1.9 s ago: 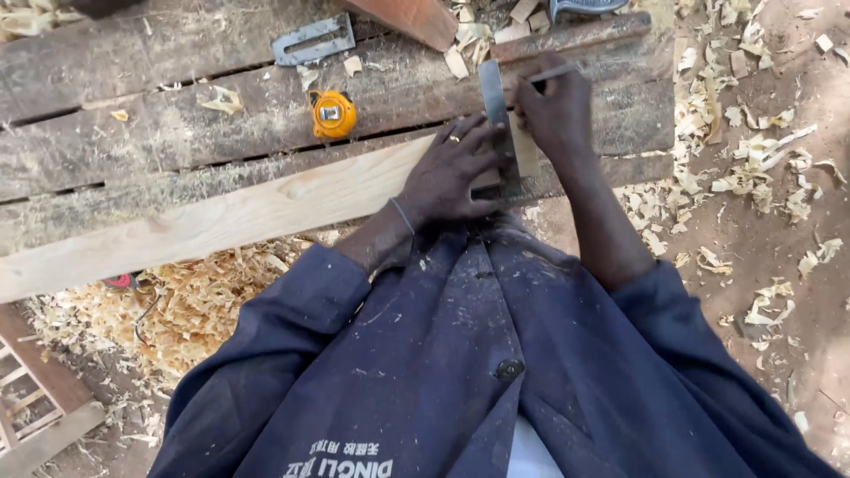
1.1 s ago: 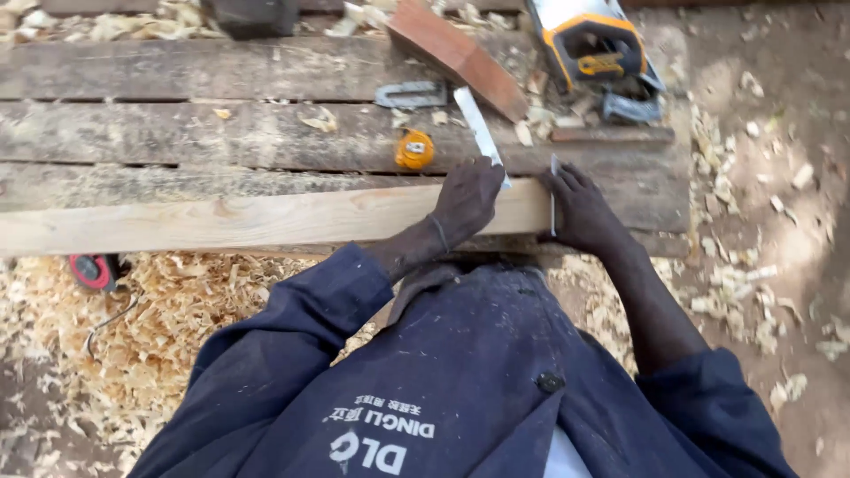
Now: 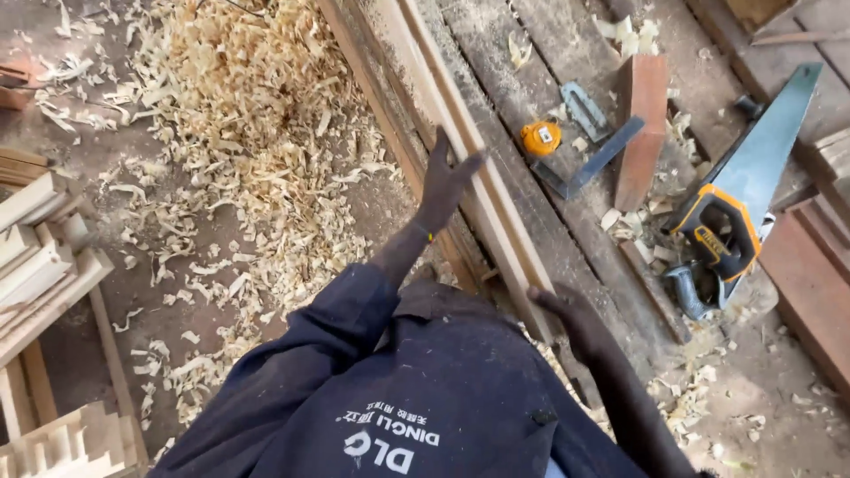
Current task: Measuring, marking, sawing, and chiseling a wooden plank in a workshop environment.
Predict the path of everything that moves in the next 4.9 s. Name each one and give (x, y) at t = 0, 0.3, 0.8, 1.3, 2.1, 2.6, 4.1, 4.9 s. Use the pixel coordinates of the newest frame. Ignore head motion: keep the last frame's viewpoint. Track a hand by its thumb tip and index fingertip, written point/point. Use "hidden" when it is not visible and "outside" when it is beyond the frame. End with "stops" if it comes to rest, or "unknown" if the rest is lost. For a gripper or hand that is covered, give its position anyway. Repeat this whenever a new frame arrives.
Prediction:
long pale grooved wooden plank: (462, 139) (439, 130) (414, 99) (407, 93) (405, 94) (400, 97) (419, 91) (438, 91)
striped pencil: (585, 252) (585, 246) (587, 226) (544, 190) (535, 178) (534, 180) (525, 183) (509, 228)
left hand: (480, 151)/(437, 127) (421, 130)/(449, 122) (362, 72)/(409, 49) (351, 56)/(410, 44) (349, 58)/(407, 47) (342, 58)/(401, 43) (354, 41)/(407, 19) (359, 40)/(410, 11)
right hand: (532, 294)/(532, 287) (532, 212)/(487, 208) (529, 212)/(531, 187) (463, 172)/(471, 147) (457, 163)/(465, 148) (452, 168)/(458, 152) (443, 171)/(453, 155) (452, 219)/(452, 225)

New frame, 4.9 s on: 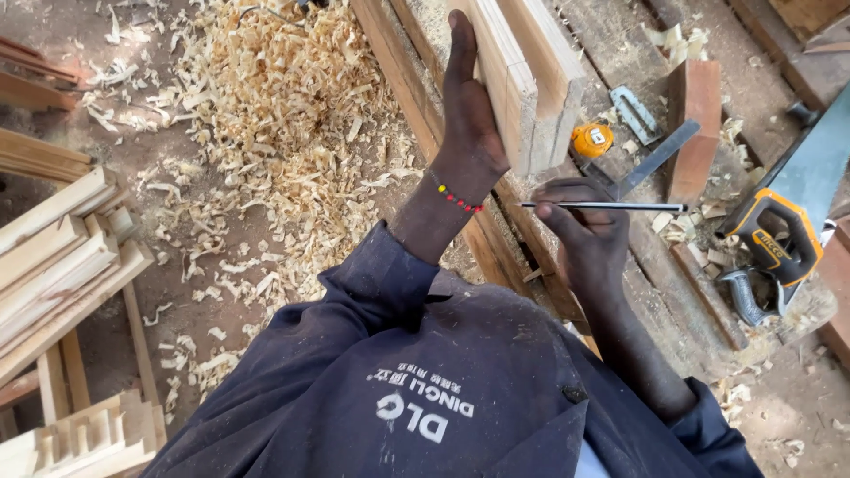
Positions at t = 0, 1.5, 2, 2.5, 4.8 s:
long pale grooved wooden plank: (526, 77) (434, 128) (432, 130) (437, 133) (568, 123)
striped pencil: (604, 206) (581, 166) (562, 141) (561, 179) hidden
left hand: (459, 26)/(504, 0) (402, 120)/(453, 98) (398, 125)/(450, 99) (402, 126)/(455, 104) (656, 389)/(698, 354)
right hand: (543, 198)/(542, 203) (523, 179)/(518, 180) (503, 155)/(502, 159) (508, 191)/(503, 185) outside

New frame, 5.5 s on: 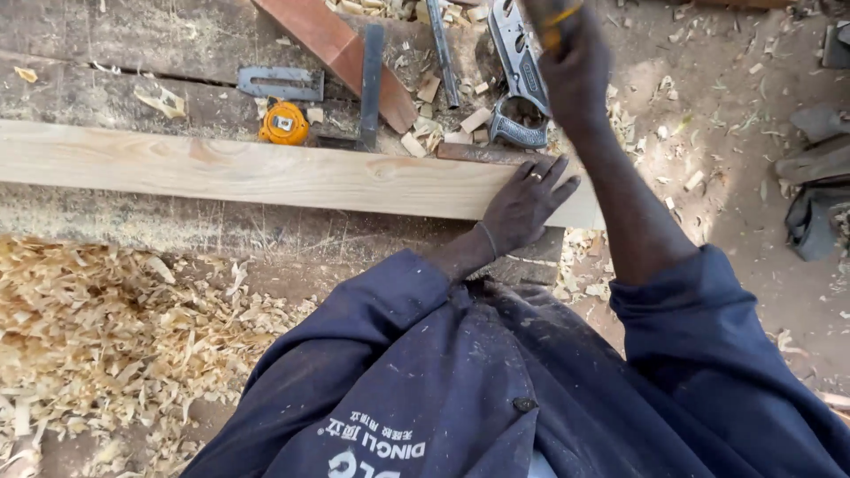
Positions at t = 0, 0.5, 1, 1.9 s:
long pale grooved wooden plank: (292, 174) (341, 179) (358, 195) (361, 193)
hand saw with orange and black handle: (555, 19) (679, 254) (611, 310) (607, 334)
left hand: (546, 211)/(575, 180) (585, 180)/(573, 170) (599, 176)/(573, 181) (600, 175)/(570, 185)
right hand: (553, 50)/(556, 44) (659, 361)/(675, 334) (612, 412)/(607, 436) (612, 449)/(615, 473)

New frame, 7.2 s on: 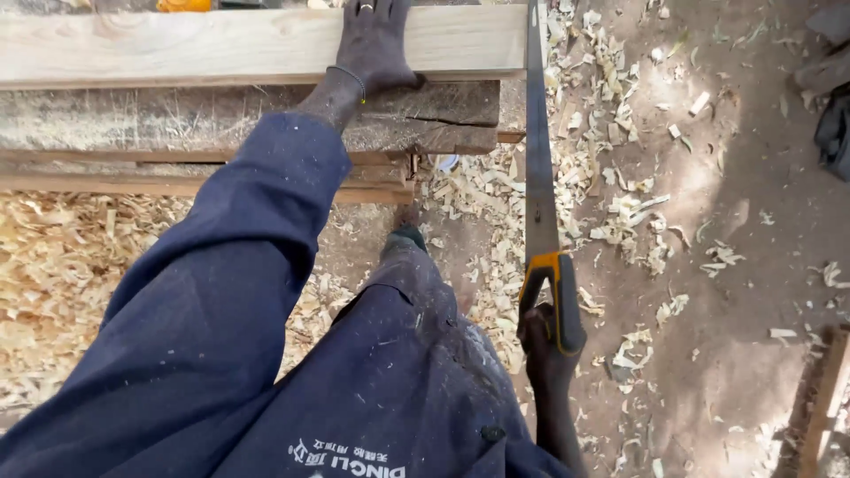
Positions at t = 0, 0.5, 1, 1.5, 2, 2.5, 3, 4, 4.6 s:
long pale grooved wooden plank: (259, 46) (250, 51) (246, 32) (256, 51) (240, 65) (233, 41) (235, 35) (228, 43) (202, 66)
hand saw with orange and black handle: (542, 199) (536, 195) (542, 147) (543, 115) (539, 59) (551, 7) (547, 2) (528, 135) outside
left hand: (426, 82)/outside (415, 85)/(404, 6) (411, 84)/(403, 13) (411, 86)/(401, 33) (414, 82)/outside (415, 85)/outside (414, 87)/outside (412, 89)/outside (404, 67)/outside
right hand: (531, 294)/(531, 307) (534, 285)/(533, 300) (531, 263)/(535, 290) (530, 219)/(530, 245) (528, 146)/(532, 159) (541, 91)/(550, 28) (534, 61)/(545, 53) (527, 242)/(528, 257) outside

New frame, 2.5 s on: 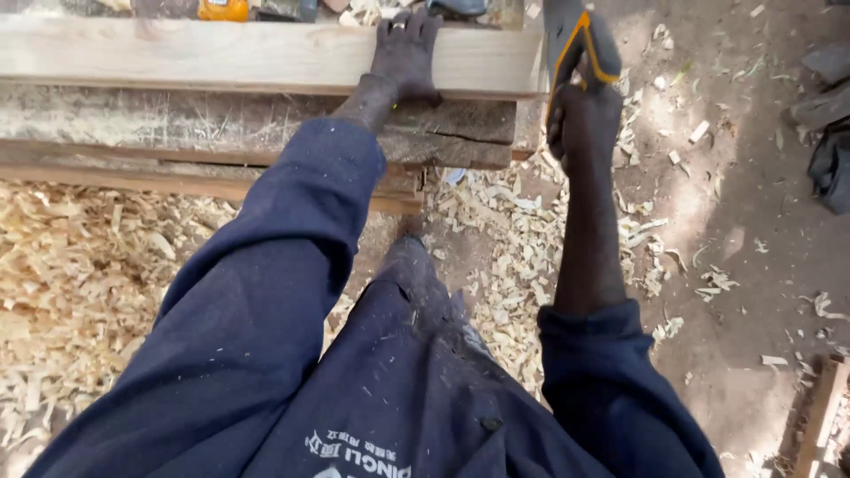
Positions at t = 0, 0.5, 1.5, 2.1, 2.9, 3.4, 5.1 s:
long pale grooved wooden plank: (266, 56) (267, 50) (261, 58) (234, 78) (172, 90) stops
hand saw with orange and black handle: (571, 40) (569, 37) (544, 157) outside outside stops
slotted metal plane blade: hidden hidden hidden outside outside outside (626, 30)
reddish-brown wooden block mallet: (316, 6) (316, 6) (316, 6) (316, 6) outside outside hidden
left hand: (438, 105)/(435, 23) (436, 107)/(433, 20) (434, 108)/(430, 23) (428, 88)/(429, 19) outside outside (636, 33)/(640, 38)
right hand: (562, 117)/(572, 60) (559, 91)/(570, 83) (542, 258)/(543, 273) outside (317, 3)/outside outside unknown

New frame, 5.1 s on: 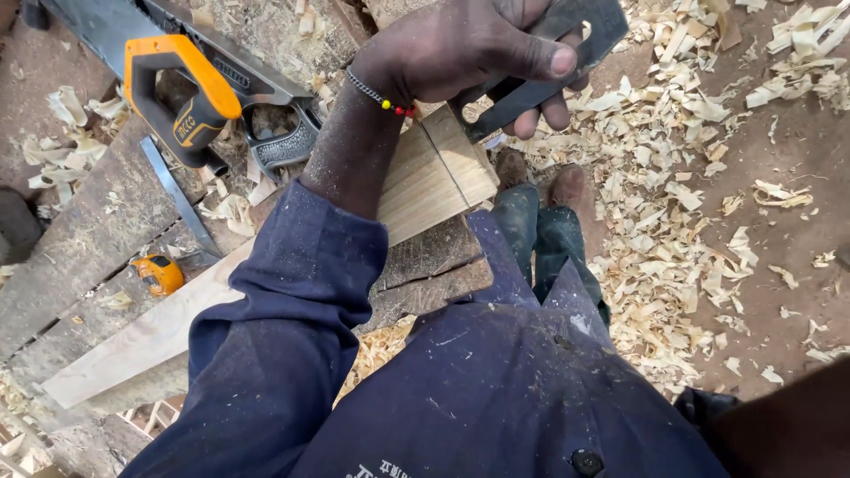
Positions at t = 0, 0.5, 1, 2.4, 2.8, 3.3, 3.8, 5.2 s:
slotted metal plane blade: (547, 73) (481, 113) (552, 114) (519, 86) (519, 85) (502, 93) (535, 99) (484, 139)
reddish-brown wooden block mallet: hidden (789, 281) (812, 394) hidden (770, 264) (770, 158) (837, 355) hidden
left hand: (571, 72)/(601, 16) (486, 106)/(509, 121) (590, 121)/(577, 107) (553, 85)/(553, 67) (562, 82)/(544, 75) (515, 92)/(548, 83) (579, 97)/(595, 72) (536, 152)/(564, 135)

